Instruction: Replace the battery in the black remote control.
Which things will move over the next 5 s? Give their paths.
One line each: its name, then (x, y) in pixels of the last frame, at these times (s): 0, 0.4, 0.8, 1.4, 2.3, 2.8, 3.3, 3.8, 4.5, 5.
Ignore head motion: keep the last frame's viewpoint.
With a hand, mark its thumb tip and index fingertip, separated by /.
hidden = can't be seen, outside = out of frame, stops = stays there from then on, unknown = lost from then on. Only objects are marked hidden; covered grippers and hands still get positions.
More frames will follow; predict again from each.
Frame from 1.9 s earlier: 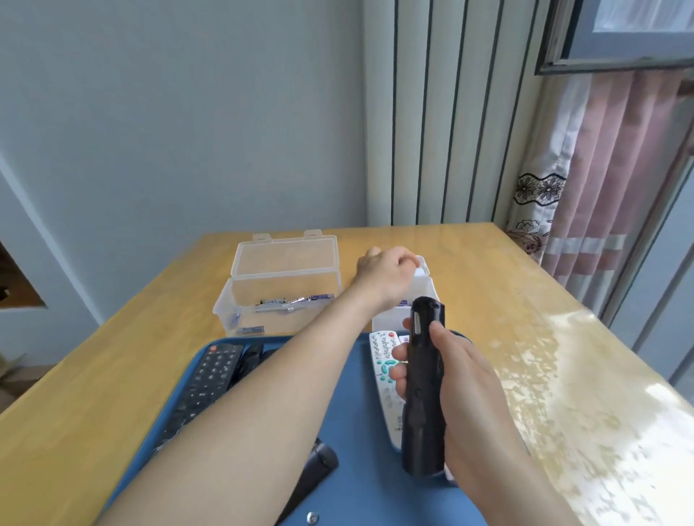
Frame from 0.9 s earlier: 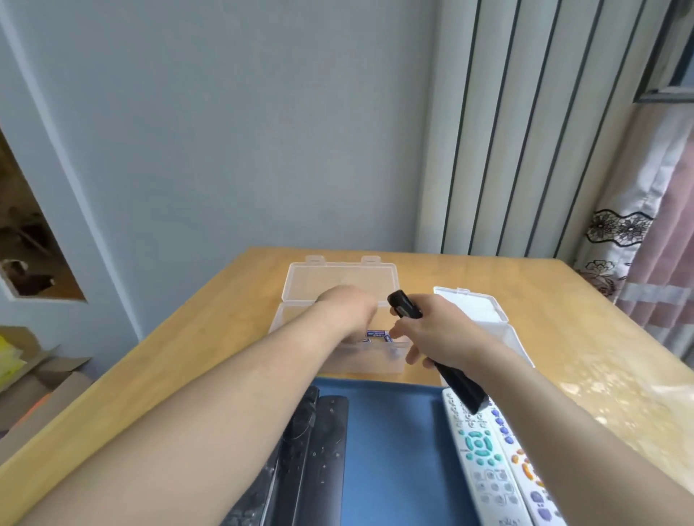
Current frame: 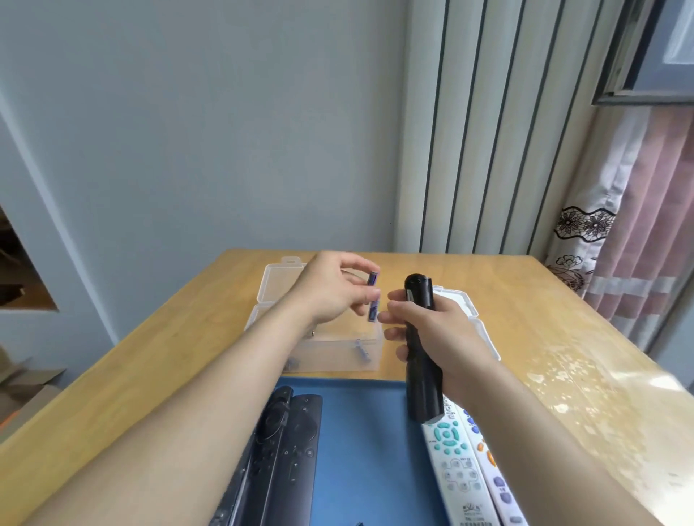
rounded black remote control: (423, 349) (459, 449) outside outside outside outside outside outside outside outside
purple battery: (372, 286) (358, 344) (352, 454) (324, 465) hidden hidden (300, 445) (353, 426) (374, 432) (369, 438)
purple battery: (373, 311) (409, 370) (408, 435) (387, 451) (456, 485) (417, 447) (374, 443) (423, 442) (418, 432) (391, 452)
left hand: (378, 298)/(379, 279) (369, 336)/(366, 314) (399, 463)/(405, 420) (405, 449)/(402, 424) (473, 510)/(461, 449) (424, 473)/(425, 420) (354, 405)/(367, 404) (361, 414)/(371, 411) (366, 430)/(383, 422) (380, 432)/(384, 404)
right hand: (386, 304)/(384, 299) (402, 372)/(400, 357) (398, 439)/(399, 431) (444, 391)/(380, 445) (452, 391)/(386, 419) (422, 408)/(360, 476) (372, 453)/(332, 437) (367, 461)/(363, 440) (427, 404)/(371, 432) (398, 425)/(351, 457)

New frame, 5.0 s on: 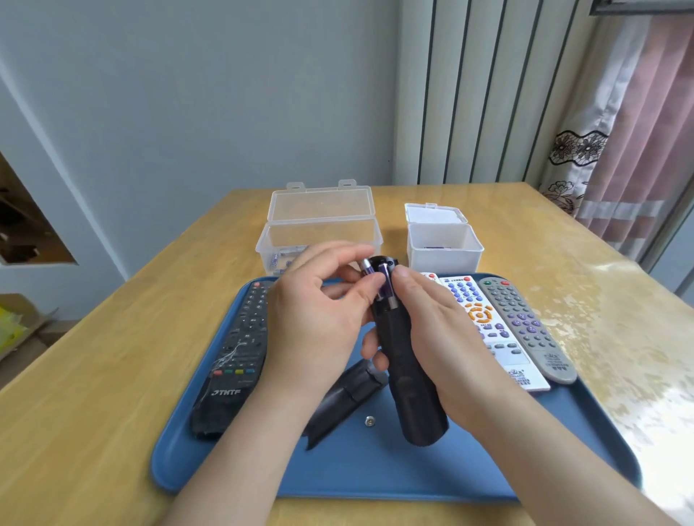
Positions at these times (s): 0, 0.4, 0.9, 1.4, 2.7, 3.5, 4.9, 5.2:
rounded black remote control: (402, 349) (416, 343) (443, 328) (436, 336) (459, 369) (425, 285) (458, 304) (455, 302)
long curved black battery cover: (345, 400) (345, 400) (342, 409) (352, 343) (402, 300) (421, 311) (488, 331) (487, 328)
purple battery: (371, 275) (402, 274) (418, 272) (415, 278) hidden hidden hidden hidden
purple battery: (388, 284) (412, 272) (432, 270) (428, 276) hidden hidden hidden hidden
left hand: (380, 273)/(382, 247) (400, 277)/(405, 244) (391, 367)/(390, 340) (365, 285)/(373, 283) (395, 281)/(399, 274) (409, 290)/(426, 264) (511, 400)/(473, 265) (513, 389)/(464, 269)
right hand: (394, 267)/(357, 288) (414, 255)/(380, 291) (415, 278)/(402, 278) (407, 273)/(387, 282) (386, 371)/(373, 280) (442, 241)/(414, 257) (465, 227)/(429, 247) (473, 230)/(451, 207)

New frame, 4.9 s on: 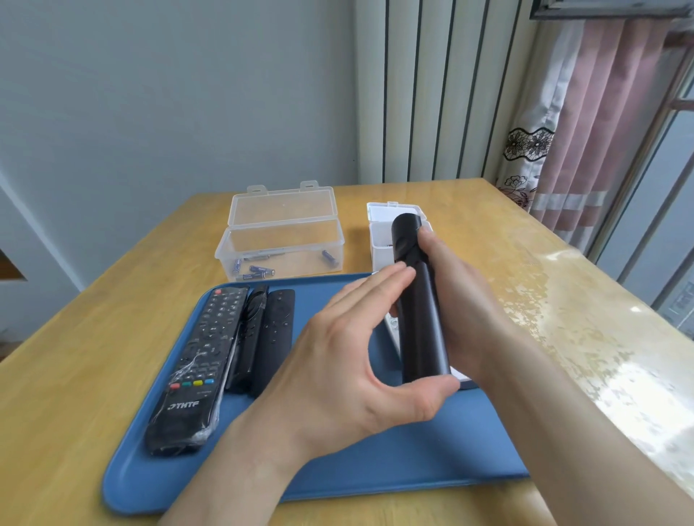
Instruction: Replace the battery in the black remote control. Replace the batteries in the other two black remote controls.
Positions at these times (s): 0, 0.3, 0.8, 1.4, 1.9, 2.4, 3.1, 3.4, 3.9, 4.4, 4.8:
rounded black remote control: (418, 298) (415, 297) (414, 300) (416, 294) (357, 330) (364, 323) (379, 333) stops
silver and black battery: hidden hidden hidden hidden hidden hidden hidden hidden hidden (262, 214) (293, 231)
left hand: (454, 388)/(419, 262) (455, 378)/(412, 266) (450, 368)/(415, 274) (456, 369)/(417, 264) (352, 317)/(351, 280) (370, 359)/(377, 313) (244, 217)/(270, 224) (231, 238)/(249, 244) (241, 240)/(248, 246) (246, 213)/(241, 222) (304, 246)/(291, 253)
right hand: (412, 225)/(381, 246) (420, 227)/(398, 206) (419, 235)/(396, 223) (417, 231)/(394, 210) (358, 298)/(347, 304) (382, 304)/(376, 300) (288, 215)/(272, 224) (266, 252)/(270, 256) (275, 239)/(282, 236) (263, 216)/(273, 223) (279, 240)/(264, 253)

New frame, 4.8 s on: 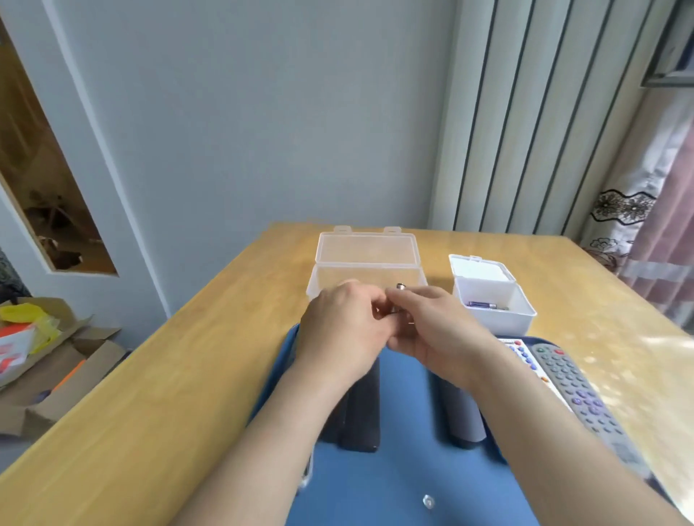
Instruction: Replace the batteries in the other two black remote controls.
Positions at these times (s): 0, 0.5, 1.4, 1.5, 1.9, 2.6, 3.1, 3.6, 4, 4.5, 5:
flat slim black remote control: (362, 403) (366, 390) (430, 339) (433, 334) (437, 332) (473, 337) (479, 339) (466, 344) (463, 345) (447, 359) (451, 362)
short flat black battery cover: hidden hidden (436, 387) (437, 384) (434, 389) (449, 377) (437, 474) (435, 508) stops
purple battery: hidden hidden hidden hidden hidden (464, 379) (467, 374) (459, 383) (456, 388) (452, 396) (416, 340)
purple battery: hidden hidden hidden hidden hidden (476, 382) (480, 379) (473, 387) (469, 397) (470, 421) (476, 402)
silver and black battery: (401, 290) (449, 383) hidden hidden hidden hidden hidden hidden hidden hidden hidden
left hand: (410, 306)/(393, 309) (413, 381)/(370, 378) (424, 330)/(436, 332) (432, 332)/(450, 351) (436, 350)/(457, 339) (464, 404)/(471, 345) (420, 465)/(477, 483) (431, 421)/(449, 431) (466, 399)/(473, 378) (468, 394)/(468, 375) (419, 344)/(439, 334)
right hand: (384, 294)/(373, 308) (447, 364)/(432, 359) (442, 337)/(416, 374) (439, 337)/(414, 370) (437, 353)/(428, 375) (484, 324)/(448, 344) (489, 329)/(457, 335) (479, 332)/(444, 334) (478, 328)/(455, 369) (471, 334)/(446, 386) (452, 366)/(434, 370)

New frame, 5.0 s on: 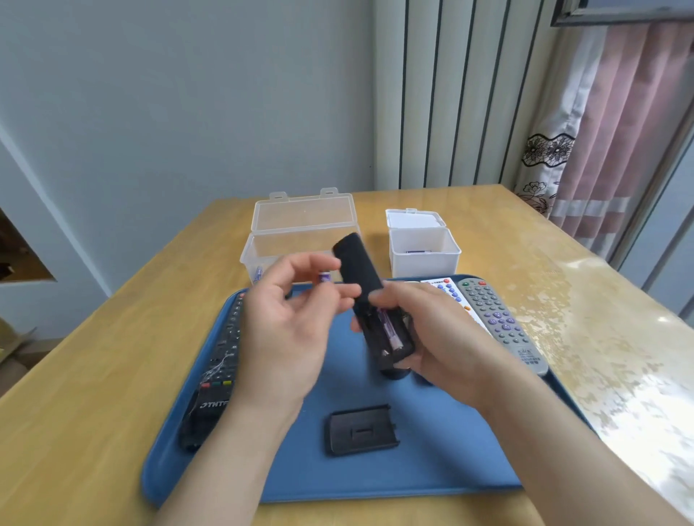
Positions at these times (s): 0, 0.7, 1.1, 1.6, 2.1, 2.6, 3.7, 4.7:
flat slim black remote control: (373, 300) (395, 328) (395, 344) (391, 351) (381, 357) (391, 344) (451, 302) (410, 340)
purple battery: (324, 279) hidden hidden (317, 281) (304, 285) (297, 313) hidden hidden
purple battery: (390, 330) (392, 265) (364, 282) (353, 286) (337, 284) (305, 307) hidden hidden
left hand: (331, 283)/(343, 269) (393, 310)/(383, 335) (366, 305)/(350, 287) (361, 302)/(342, 281) (351, 290)/(342, 262) (308, 291)/(318, 269) (417, 304)/(432, 280) (357, 266)/(357, 258)
right hand: (367, 301)/(351, 307) (375, 271)/(358, 279) (388, 255)/(339, 297) (373, 262)/(334, 314) (360, 266)/(324, 329) (375, 260)/(336, 294) (464, 240)/(440, 242) (373, 284)/(356, 289)

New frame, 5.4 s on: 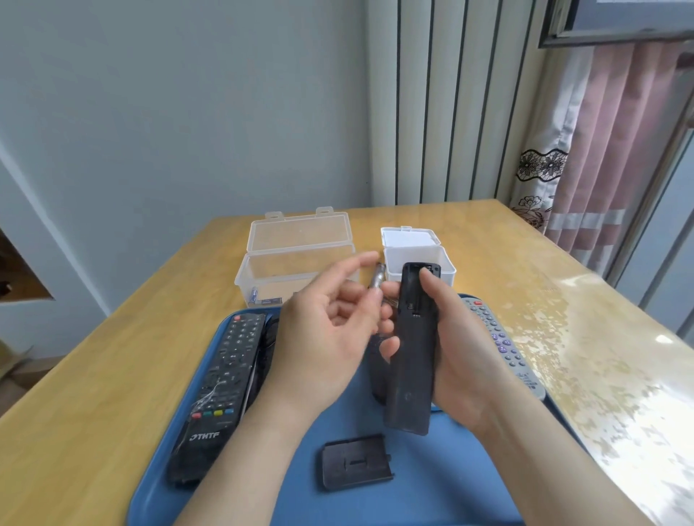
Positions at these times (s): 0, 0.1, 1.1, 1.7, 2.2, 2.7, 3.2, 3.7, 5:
flat slim black remote control: (414, 347) (411, 347) (408, 348) (382, 374) (406, 361) (413, 356) (401, 358) (397, 362) (423, 352)
silver and black battery: (377, 279) (395, 297) (411, 292) (375, 302) (395, 294) (411, 290) (390, 287) (376, 295) (414, 292)
silver and black battery: hidden hidden hidden hidden (351, 314) (339, 285) (368, 288) (357, 300) (402, 292)
left hand: (377, 290)/(386, 260) (402, 303)/(412, 273) (407, 309)/(409, 286) (386, 320)/(388, 261) (341, 276)/(360, 261) (332, 276)/(346, 259) (360, 287)/(372, 272) (350, 287)/(366, 269) (378, 480)/(359, 430)
right hand: (414, 269)/(376, 291) (422, 263)/(374, 287) (424, 262)/(372, 287) (377, 277)/(336, 313) (376, 284)/(341, 310) (392, 283)/(365, 287) (377, 300)/(360, 289) (377, 304)/(351, 290) (398, 303)/(393, 298)

